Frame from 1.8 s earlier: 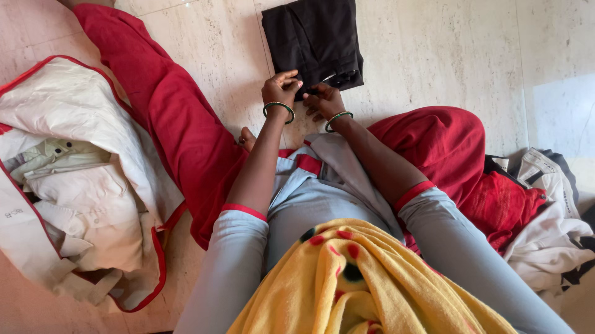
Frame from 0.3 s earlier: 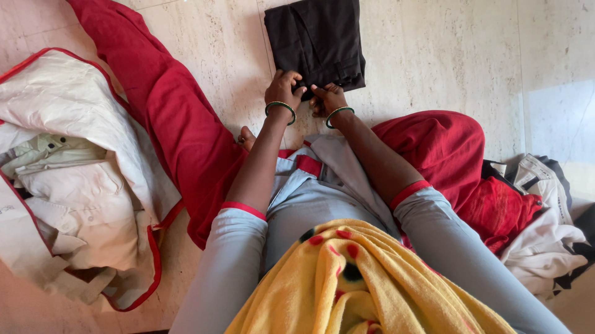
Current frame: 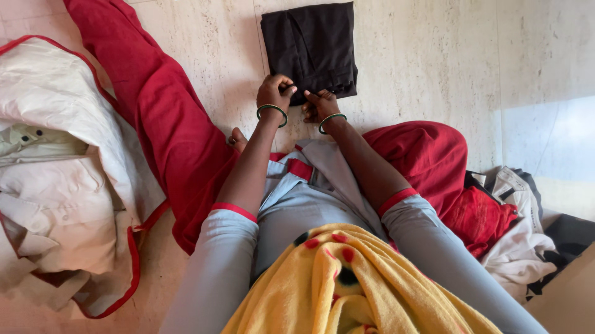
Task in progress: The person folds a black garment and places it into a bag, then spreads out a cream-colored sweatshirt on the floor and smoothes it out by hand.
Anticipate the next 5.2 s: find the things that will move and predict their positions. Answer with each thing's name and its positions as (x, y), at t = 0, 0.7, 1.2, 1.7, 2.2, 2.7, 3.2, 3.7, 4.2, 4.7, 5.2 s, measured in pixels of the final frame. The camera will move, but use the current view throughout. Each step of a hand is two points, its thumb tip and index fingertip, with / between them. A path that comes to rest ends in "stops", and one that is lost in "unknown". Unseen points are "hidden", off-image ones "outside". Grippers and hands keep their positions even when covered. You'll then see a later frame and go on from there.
folded black garment: (310, 51) (313, 50) (313, 53) (317, 74) (319, 70) (318, 72) (317, 67) (313, 68) stops
left hand: (295, 89)/(290, 84) (295, 87)/(289, 85) (301, 91)/(290, 84) (287, 101)/(272, 90) (289, 97)/(276, 96) (291, 90)/(283, 89) (287, 105)/(281, 100) (285, 109)/(272, 101) (280, 104)/(280, 110) (276, 101)/(276, 104) (278, 98)/(278, 100)
right hand: (306, 92)/(312, 98) (308, 95)/(316, 99) (351, 69)/(367, 64) (335, 103)/(356, 93) (314, 93)/(323, 60) (310, 92)/(322, 59) (295, 100)/(289, 82) (293, 105)/(292, 97) (292, 105)/(292, 97) (292, 106)/(292, 98) (290, 100)/(290, 94)

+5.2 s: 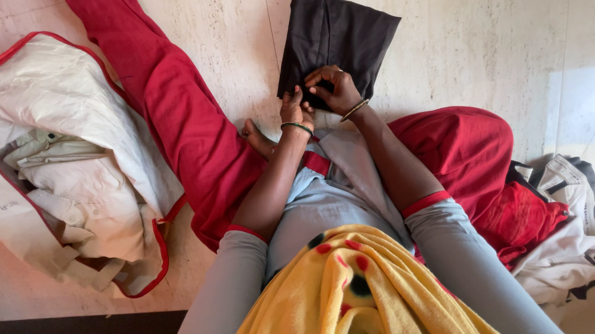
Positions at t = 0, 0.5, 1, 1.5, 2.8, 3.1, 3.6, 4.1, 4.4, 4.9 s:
right hand: (311, 91)/(311, 84) (319, 84)/(314, 78) (313, 82)/(314, 70) (309, 77)/(318, 72) (328, 82)/(320, 72) (313, 98)/(315, 87) (314, 92)/(314, 83) (307, 109)/(307, 97) (311, 81)/(315, 77) (310, 80)/(313, 77)

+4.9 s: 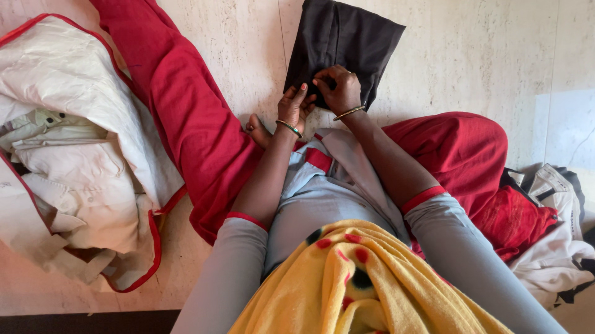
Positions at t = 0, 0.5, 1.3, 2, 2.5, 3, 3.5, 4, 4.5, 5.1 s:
left hand: (305, 86)/(304, 85) (308, 88)/(305, 88) (307, 89)/(303, 93) (309, 90)/(302, 95) (310, 89)/(303, 95) (311, 91)/(305, 95) (313, 87)/(307, 71) (313, 94)/(305, 83) (316, 96)/(313, 85) (315, 100)/(305, 85)

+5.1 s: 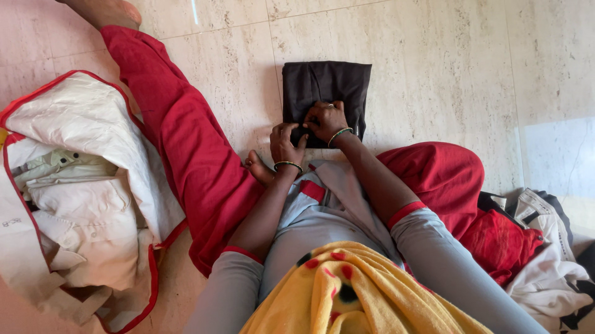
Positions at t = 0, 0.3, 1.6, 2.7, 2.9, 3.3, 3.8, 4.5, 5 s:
left hand: (305, 137)/(295, 125) (305, 136)/(289, 124) (301, 131)/(288, 126) (312, 134)/(303, 114) (311, 136)/(299, 115) (312, 137)/(302, 115) (311, 137)/(302, 115) (308, 135)/(291, 117) (311, 137)/(299, 121)
right hand: (305, 126)/(309, 122) (305, 126)/(309, 122) (304, 128)/(309, 124) (308, 125)/(310, 119) (308, 126)/(311, 120) (308, 122)/(311, 119) (308, 124)/(311, 120) (305, 126)/(310, 124) (298, 74)/(307, 58)

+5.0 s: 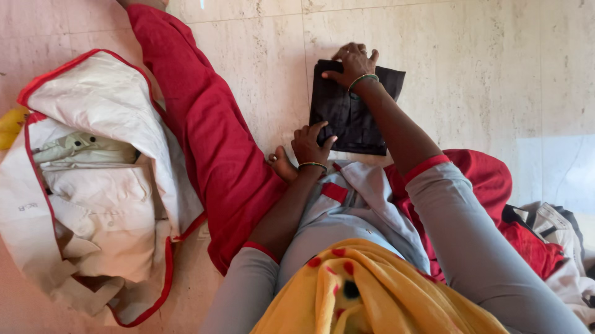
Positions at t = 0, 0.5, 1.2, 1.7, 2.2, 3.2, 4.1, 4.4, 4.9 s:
folded black garment: (354, 108) (357, 105) (361, 108) (359, 103) (365, 122) (367, 117) (366, 120) (363, 123) (362, 130)
left hand: (336, 138)/(324, 121) (335, 132)/(324, 125) (336, 136)/(313, 123) (333, 129)/(319, 127) (344, 157)/(323, 130) (342, 146)/(339, 142) (341, 148)/(336, 146) (344, 151)/(338, 153) (344, 150)/(333, 152)
right hand: (326, 74)/(336, 58) (326, 69)/(335, 47) (334, 107)/(340, 79) (388, 109)/(410, 111) (384, 133)/(389, 137) (389, 134)/(401, 125) (385, 141)/(407, 123) (387, 132)/(402, 124) (385, 139)/(409, 131)

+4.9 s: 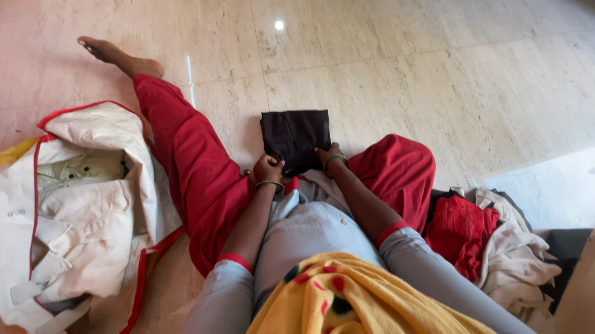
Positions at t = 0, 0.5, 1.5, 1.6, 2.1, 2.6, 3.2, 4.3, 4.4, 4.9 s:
left hand: (283, 155)/(273, 157) (281, 157)/(278, 157) (282, 154)/(278, 149) (279, 146)/(265, 138) (295, 144)/(259, 152) (279, 149)/(254, 133) (271, 141)/(255, 128) (291, 157)/(262, 143) (291, 154)/(263, 140) (289, 159)/(276, 141)
right hand: (315, 148)/(334, 143) (314, 145)/(330, 140) (315, 143)/(325, 149) (313, 146)/(323, 153) (303, 151)/(302, 154) (331, 126)/(328, 137) (315, 143)/(317, 145) (332, 131)/(336, 140) (332, 133)/(337, 141) (331, 150)/(334, 153)

